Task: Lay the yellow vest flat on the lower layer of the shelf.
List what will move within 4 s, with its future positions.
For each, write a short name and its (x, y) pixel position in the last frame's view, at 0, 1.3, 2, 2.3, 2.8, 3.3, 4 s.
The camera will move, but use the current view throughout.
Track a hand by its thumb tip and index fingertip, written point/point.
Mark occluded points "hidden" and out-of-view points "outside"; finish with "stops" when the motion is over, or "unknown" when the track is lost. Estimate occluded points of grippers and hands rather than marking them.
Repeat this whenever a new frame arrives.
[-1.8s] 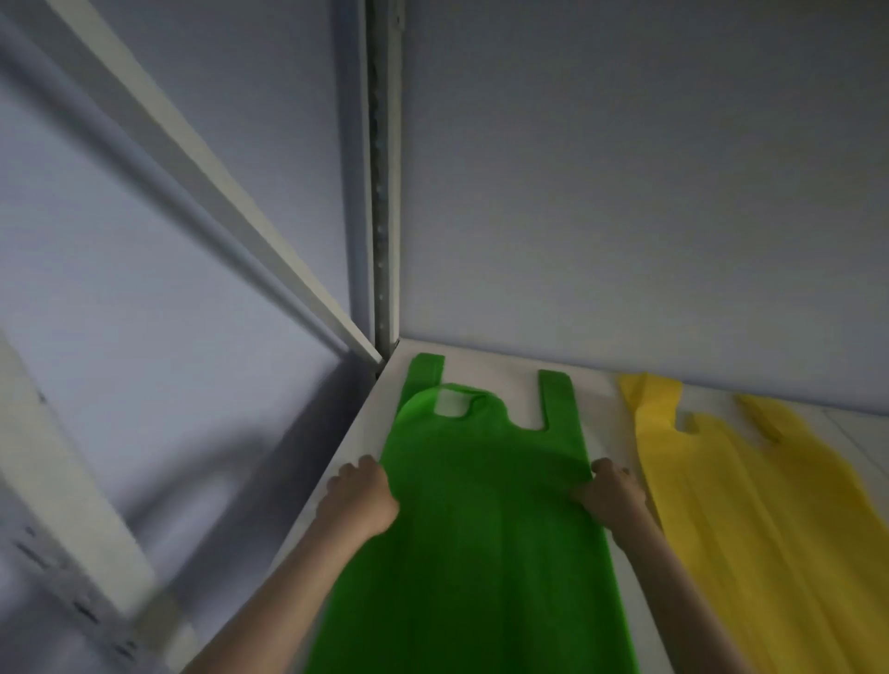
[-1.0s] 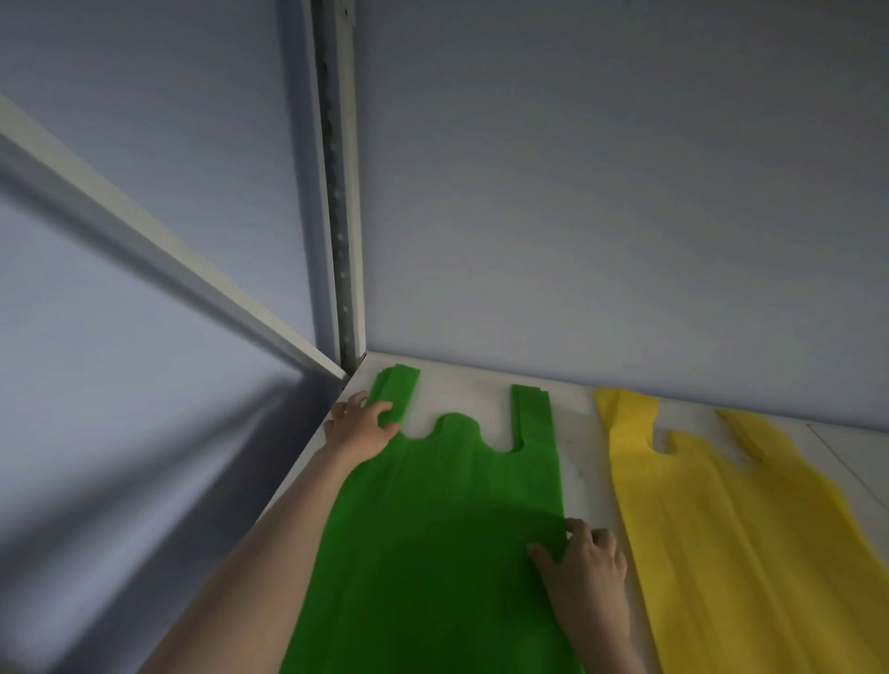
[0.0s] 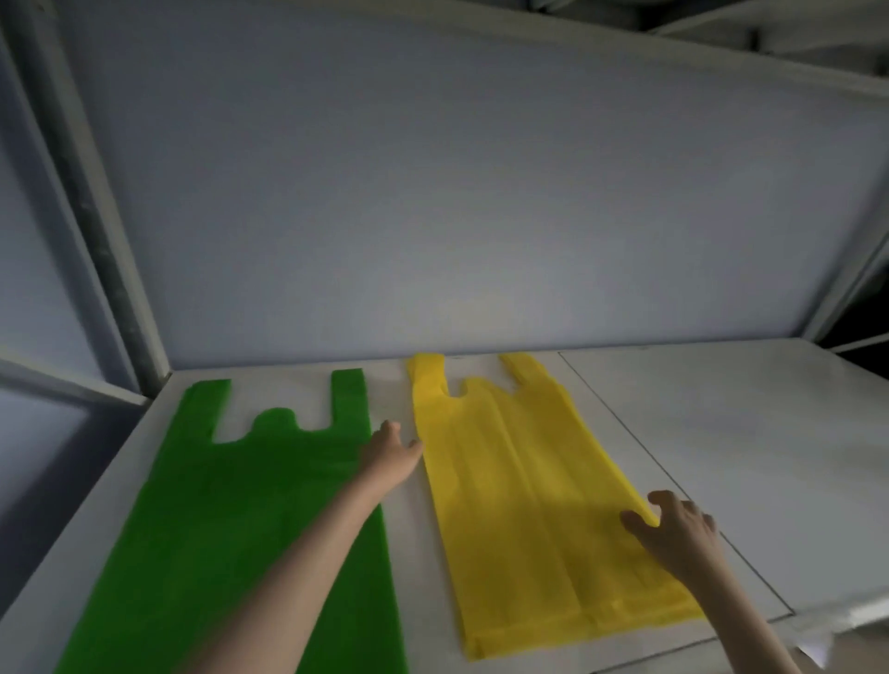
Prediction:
yellow vest-style bag stack: (535, 500) (516, 500) (512, 500) (514, 496) (517, 501) stops
left hand: (422, 439)/(396, 423) (432, 374)/(409, 365) (418, 384)/(409, 380) (421, 390)/(393, 380) (451, 431)/(424, 416) (466, 463)/(431, 449) (458, 461)/(424, 437)
right hand: (621, 511)/(647, 498) (591, 479)/(605, 456) (585, 461)/(603, 455) (582, 460)/(601, 453) (574, 439)/(593, 431) (545, 383)/(567, 403) (559, 398)/(570, 406)

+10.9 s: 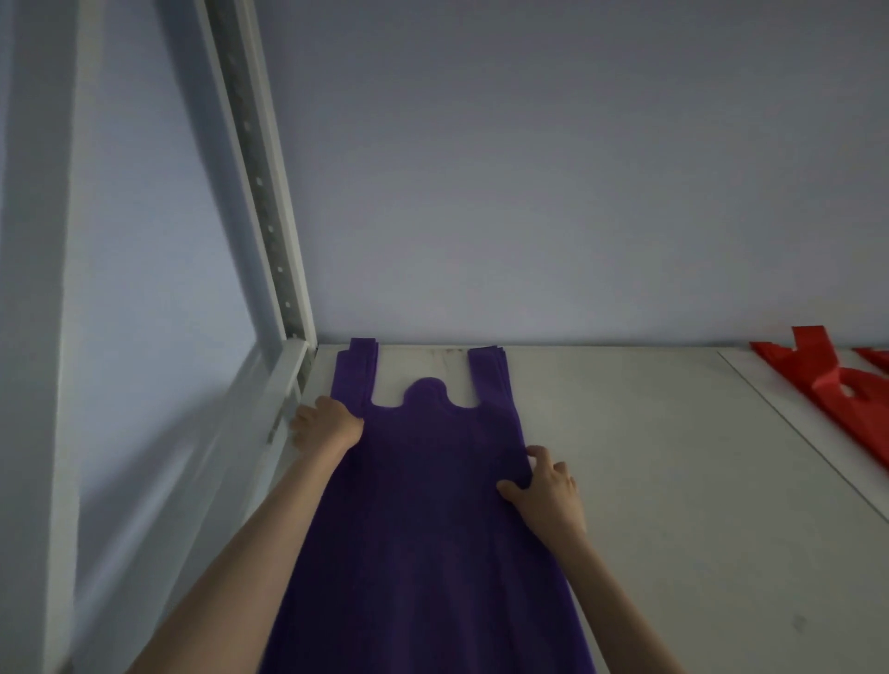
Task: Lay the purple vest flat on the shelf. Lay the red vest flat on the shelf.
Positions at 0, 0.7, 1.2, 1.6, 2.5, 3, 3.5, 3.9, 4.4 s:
purple vest-style bag stack: (428, 514) (458, 403) stops
red vest-style bag stack: (847, 396) (847, 396) (847, 396) (847, 396) outside outside outside outside outside
left hand: (358, 416)/(320, 407) (383, 468)/(352, 455) (649, 489)/(619, 482) outside/(837, 441) outside outside outside outside/(888, 441) (847, 357)/(774, 380)
right hand: (499, 478)/(527, 445) (532, 491)/(523, 461) (817, 471)/(780, 458) outside outside outside outside outside outside

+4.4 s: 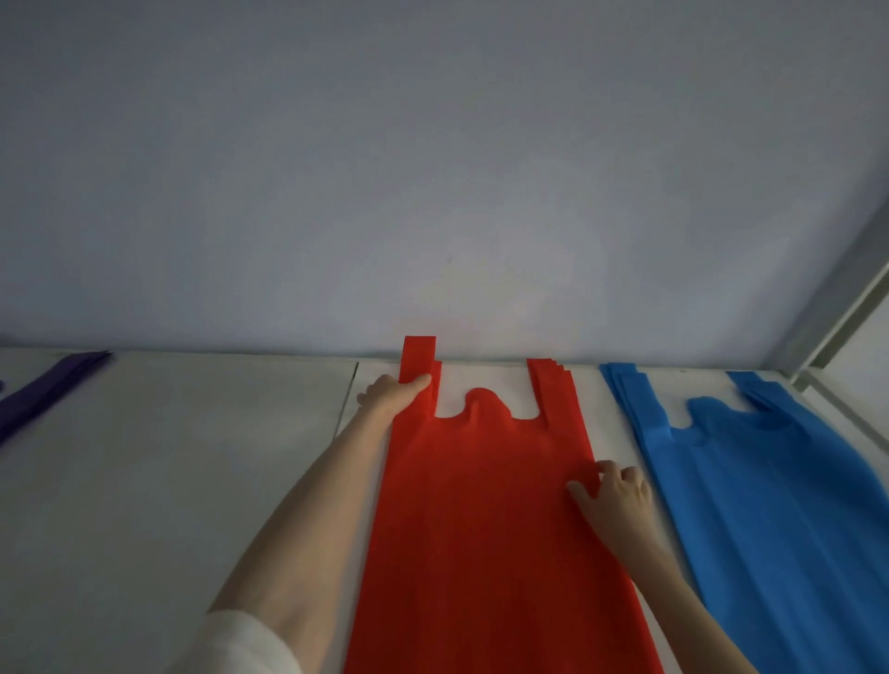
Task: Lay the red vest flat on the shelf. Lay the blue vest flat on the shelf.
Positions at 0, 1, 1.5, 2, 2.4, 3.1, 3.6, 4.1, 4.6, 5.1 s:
red vest-style bag stack: (486, 521) (489, 528) (498, 548) (502, 572) (504, 552) stops
blue vest-style bag stack: (778, 514) (778, 514) (778, 514) (778, 514) (778, 514) (736, 548) (725, 530) (719, 531) (729, 542) (718, 552)
left hand: (438, 373)/(408, 398) (419, 420)/(406, 405) (412, 473)/(369, 452) (394, 545)/(361, 524) (424, 530)/(395, 505) (782, 600)/(729, 544) (769, 596)/(721, 534) (770, 596)/(721, 535) (773, 584)/(715, 531) (761, 584)/(691, 525)
right hand: (569, 478)/(600, 462) (569, 478)/(592, 447) (592, 517)/(610, 490) (594, 571)/(609, 526) (679, 538)/(668, 538) (829, 439)/(834, 447) (810, 401)/(794, 395) (816, 437)/(844, 433) (808, 437)/(848, 447) (812, 458)/(824, 449)

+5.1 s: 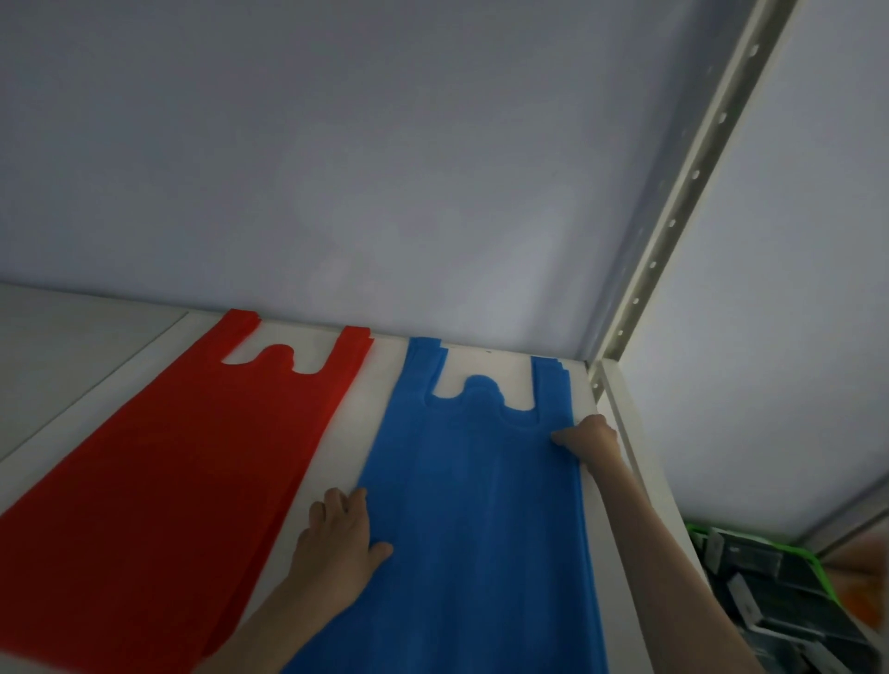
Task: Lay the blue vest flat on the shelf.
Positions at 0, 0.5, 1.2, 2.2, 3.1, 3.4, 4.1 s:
blue vest-style bag stack: (472, 521) (472, 524) (468, 527) (469, 511) (468, 513) (471, 520) (463, 556)
left hand: (397, 524)/(370, 472) (399, 523)/(374, 472) (376, 517)/(364, 485) (432, 364)/(421, 368) (408, 406)/(405, 391) (390, 448)/(381, 429) (334, 634)/(329, 580)
right hand: (551, 437)/(578, 432) (552, 423)/(574, 430) (570, 460)/(574, 461) (546, 491)/(574, 465) (553, 497)/(572, 463) (557, 516)/(583, 490) (573, 587)/(601, 570)

